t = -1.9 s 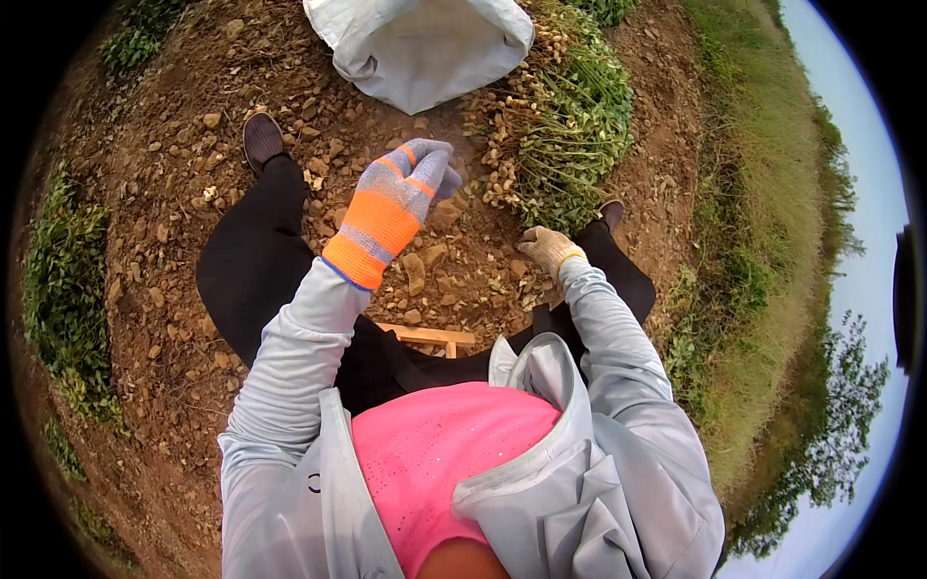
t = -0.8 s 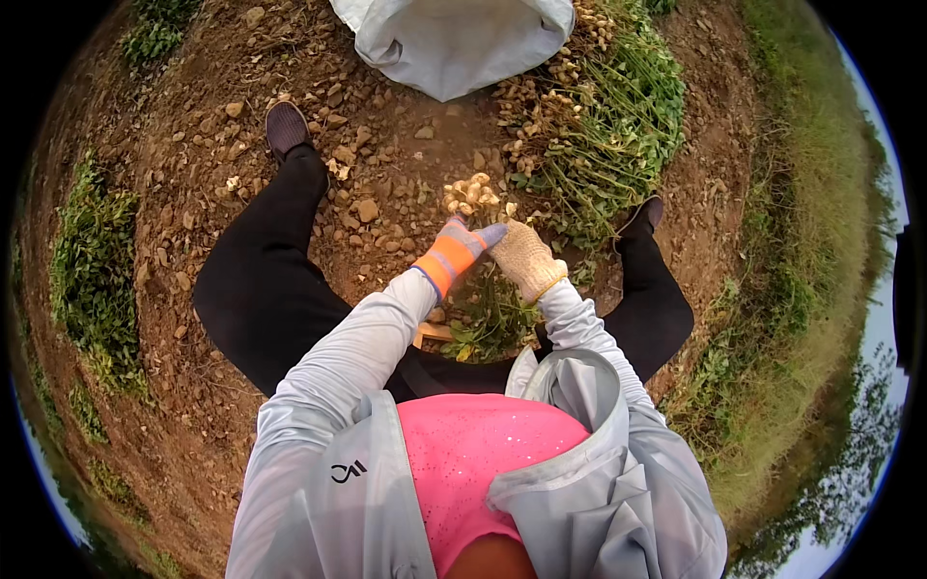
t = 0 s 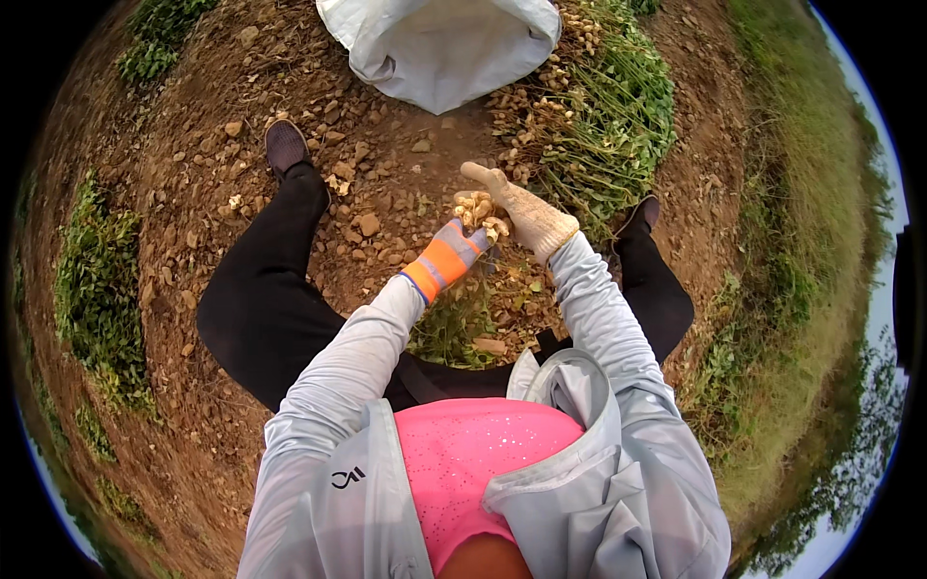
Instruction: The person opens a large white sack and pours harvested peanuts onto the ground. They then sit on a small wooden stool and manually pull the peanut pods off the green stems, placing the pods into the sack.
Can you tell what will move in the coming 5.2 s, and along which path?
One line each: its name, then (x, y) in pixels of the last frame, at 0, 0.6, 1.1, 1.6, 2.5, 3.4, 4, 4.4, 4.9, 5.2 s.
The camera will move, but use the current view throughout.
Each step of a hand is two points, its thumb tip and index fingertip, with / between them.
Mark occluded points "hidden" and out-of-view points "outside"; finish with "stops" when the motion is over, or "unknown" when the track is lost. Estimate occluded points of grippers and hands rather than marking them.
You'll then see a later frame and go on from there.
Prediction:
leafy peanut plant: (463, 275) (459, 276) (457, 281) (455, 283) (426, 273) (401, 273) (396, 270) (415, 267) (430, 293) (436, 293)
handful of peanut pods: hidden hidden hidden hidden hidden hidden (479, 240) (469, 107) (448, 45) (448, 45)
left hand: (490, 228)/(481, 222) (478, 229)/(474, 233) (485, 221)/(476, 248) (488, 221)/(494, 235) (491, 266)/(488, 252) (498, 266)/(470, 268) (498, 267)/(478, 266) (485, 231)/(463, 249) (489, 241)/(482, 239) (497, 250)/(501, 244)
right hand: (490, 174)/(468, 179) (474, 175)/(463, 196) (478, 194)/(472, 201) (505, 174)/(461, 202) (465, 217)/(460, 228) (480, 245)/(459, 228) (486, 210)/(480, 214) (510, 95)/(496, 108) (463, 218)/(456, 221) (461, 235)/(467, 230)

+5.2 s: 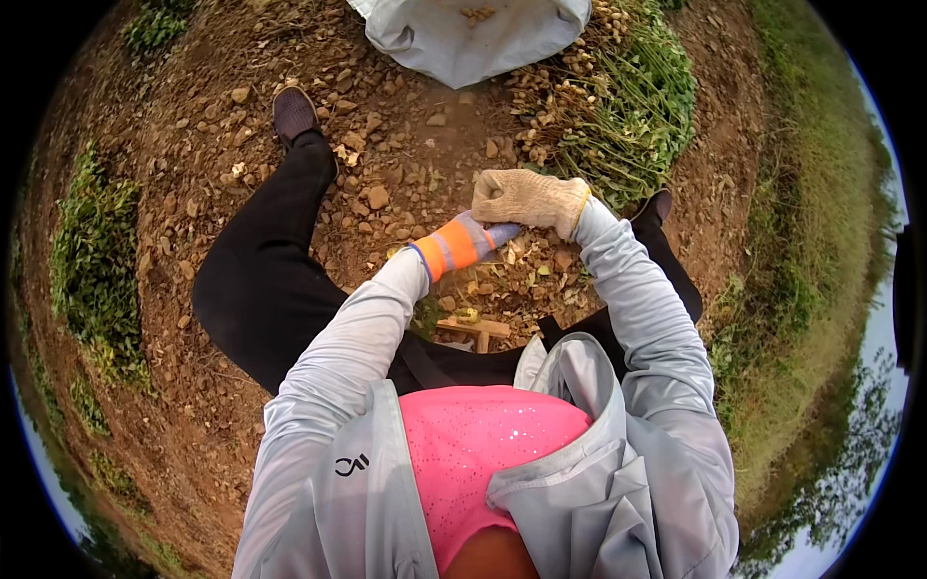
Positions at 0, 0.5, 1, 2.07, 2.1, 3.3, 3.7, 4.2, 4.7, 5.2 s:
leafy peanut plant: (446, 272) (418, 258) (391, 262) (461, 256) (461, 255) (477, 259) (480, 263) (473, 244) (446, 153) (43, 323)
handful of peanut pods: hidden hidden hidden hidden hidden (513, 188) (511, 192) (514, 92) (488, 25) hidden
left hand: (511, 232)/(515, 225) (489, 236)/(504, 223) (470, 240)/(465, 241) (490, 178)/(488, 198) (490, 177)/(485, 194) (484, 203)/(490, 193) (477, 188)/(488, 193) (472, 178)/(470, 184) (533, 205)/(537, 175) (118, 238)/(79, 185)
right hand: (476, 214)/(482, 208) (472, 202)/(476, 199) (484, 207)/(476, 195) (515, 162)/(485, 166) (511, 163)/(487, 165) (516, 160)/(508, 176) (524, 169)/(513, 181) (553, 82)/(520, 84) (595, 191)/(569, 194) (595, 213)/(580, 218)

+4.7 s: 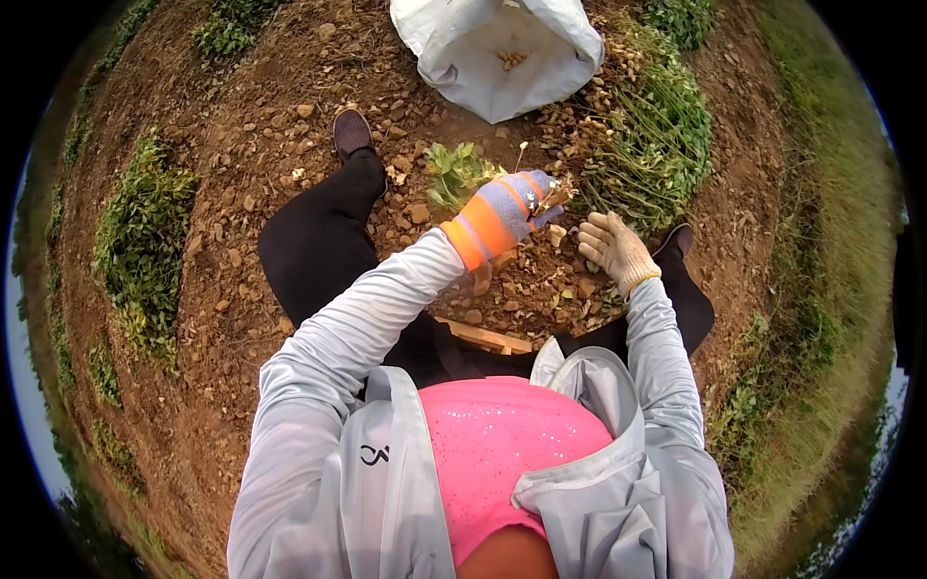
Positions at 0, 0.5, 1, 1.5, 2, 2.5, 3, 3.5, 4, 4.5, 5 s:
leafy peanut plant: (485, 182) (86, 264) (196, 321) stops
leafy peanut plant: hidden hidden hidden (606, 179) (608, 178) (618, 171) (695, 139) (606, 131) (514, 224) (502, 221) (499, 230)
peanut plant with a large pod cluster: hidden hidden hidden (578, 145) (578, 145) (578, 145) (578, 145) (585, 143) (552, 185) stops
left hand: (550, 209)/(553, 183) (193, 190)/(166, 138) (396, 188)/(394, 171) (486, 206)/(483, 206) (494, 200)/(494, 206) (495, 199)/(494, 205) (506, 193)/(506, 199) (516, 191)/(523, 192) (509, 176)/(505, 174) (484, 188)/(495, 181) (486, 187)/(491, 187)
right hand: (612, 211)/(591, 217) (613, 233)/(601, 239) (607, 262)/(602, 264) (601, 157)/(608, 160) (612, 161)/(618, 165) (624, 165)/(636, 159) (699, 135)/(710, 130) (611, 114)/(621, 110) (496, 197)/(511, 182) (506, 172)/(507, 166) (486, 184)/(495, 178)

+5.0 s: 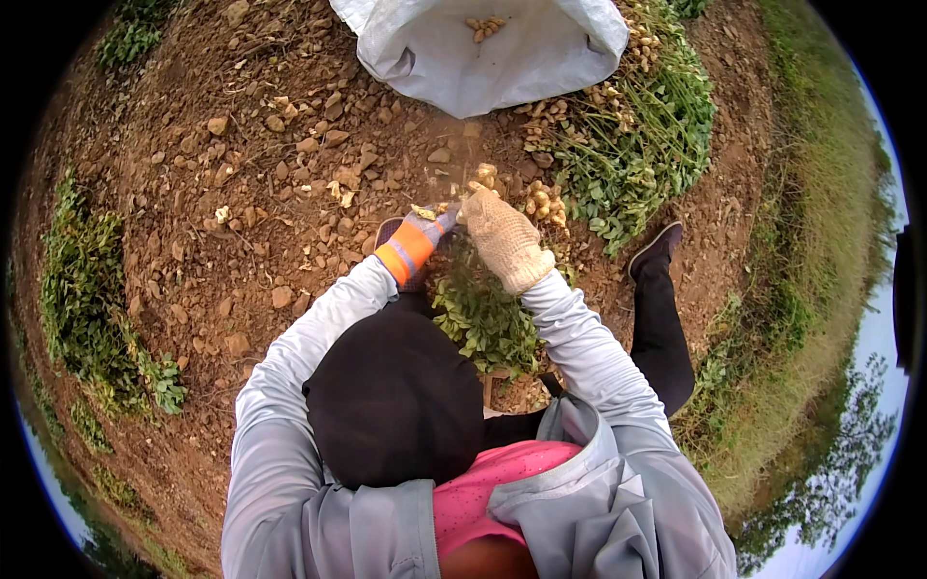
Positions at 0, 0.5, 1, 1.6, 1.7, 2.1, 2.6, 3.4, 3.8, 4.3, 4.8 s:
leafy peanut plant: (475, 275) (468, 268) (466, 274) (462, 275) (465, 278) (459, 288) (460, 289) (455, 288) (461, 283) (452, 293) (461, 303)
peanut plant with a large pod cluster: (546, 220) (546, 220) (546, 220) (546, 220) (546, 220) (546, 220) (546, 220) (546, 220) (546, 220) (546, 220) (528, 245)
left hand: (456, 218)/(460, 211) (442, 210)/(450, 200) (450, 212)/(462, 212) (447, 208)/(452, 204) (450, 209)/(459, 209) (454, 220)/(466, 227) (451, 215)/(462, 232) (427, 193)/(451, 228) (433, 199)/(444, 235) (419, 197)/(426, 226) (425, 213)/(440, 225)
right hand: (457, 222)/(468, 209) (510, 134)/(496, 134) (477, 151)/(449, 175) (438, 177)/(446, 180) (443, 177)/(447, 185) (455, 182)/(446, 192) (446, 189)/(453, 187) (519, 116)/(486, 117) (453, 215)/(458, 213) (484, 182)/(476, 210) (536, 231)/(557, 234)

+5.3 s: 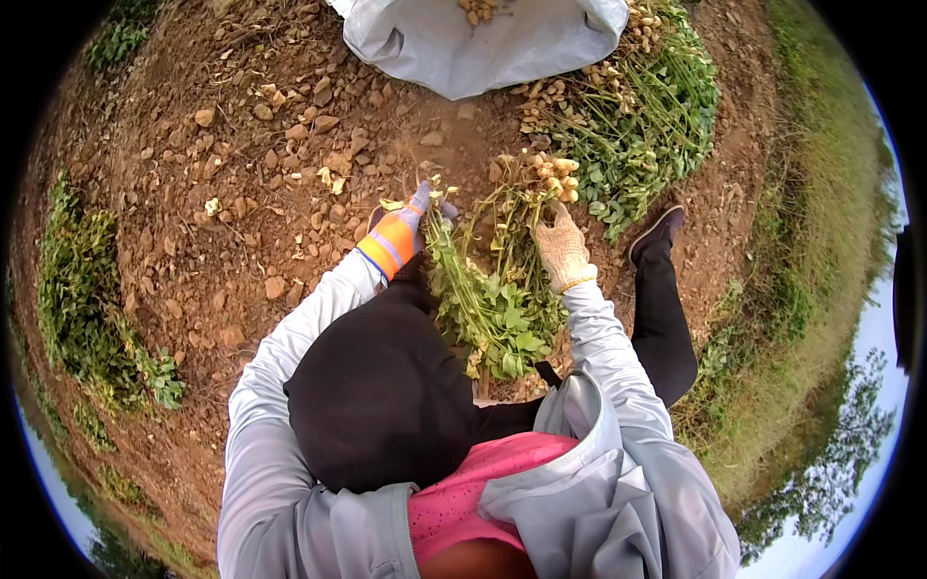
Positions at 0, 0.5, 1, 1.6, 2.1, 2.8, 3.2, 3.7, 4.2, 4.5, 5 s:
leafy peanut plant: (466, 282) (458, 282) (448, 297) (440, 285) (437, 284) (443, 281) (436, 287) (441, 266) (442, 264) (439, 267) (442, 276)
peanut plant with a large pod cluster: (539, 224) (475, 216) (462, 228) (445, 215) (434, 218) (439, 219) (426, 233) (438, 222) (432, 224) (428, 226) (438, 237)
left hand: (427, 185)/(448, 203) (412, 240)/(442, 219) (427, 231)/(442, 224) (418, 215)/(428, 194) (407, 218)/(423, 192) (423, 197)/(439, 193) (405, 198)/(430, 202) (410, 204)/(413, 178) (413, 179)/(414, 171) (407, 202)/(414, 175) (418, 200)/(429, 192)
right hand: (536, 221)/(554, 201) (483, 221)/(486, 198) (463, 235)/(464, 218) (439, 236)/(452, 216) (501, 156)/(488, 164) (440, 119)/(440, 136) (520, 102)/(512, 124) (505, 65)/(481, 83) (411, 184)/(427, 152) (417, 171)/(425, 155) (437, 159)/(430, 165)

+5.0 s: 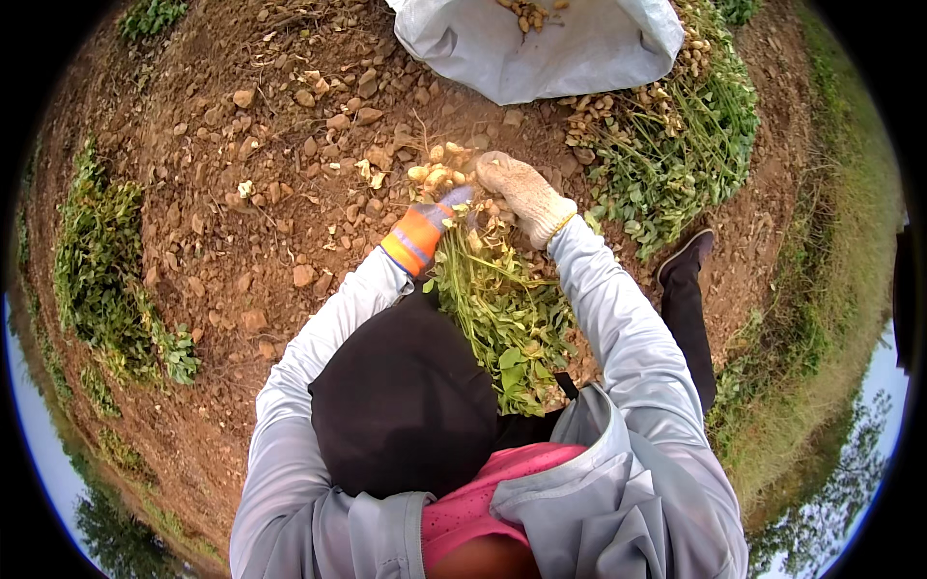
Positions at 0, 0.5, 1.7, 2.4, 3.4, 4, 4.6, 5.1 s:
peanut plant with a large pod cluster: (475, 243) (478, 241) (476, 259) (477, 258) (484, 252) (488, 264) stops
handful of peanut pods: hidden hidden (451, 182) (439, 189) (545, 67) hidden hidden hidden
left hand: (457, 204)/(468, 196) (464, 197)/(472, 187) (459, 197)/(456, 182) (459, 190)/(454, 177) (463, 181)/(468, 187) (468, 208)/(488, 205) (464, 206)/(488, 213) (455, 204)/(468, 212)
right hand: (481, 165)/(472, 170) (480, 155)/(477, 157) (434, 183)/(446, 156) (437, 185)/(442, 174) (589, 68)/(548, 71) (489, 180)/(469, 145) (484, 174)/(473, 177) (485, 168)/(468, 169)

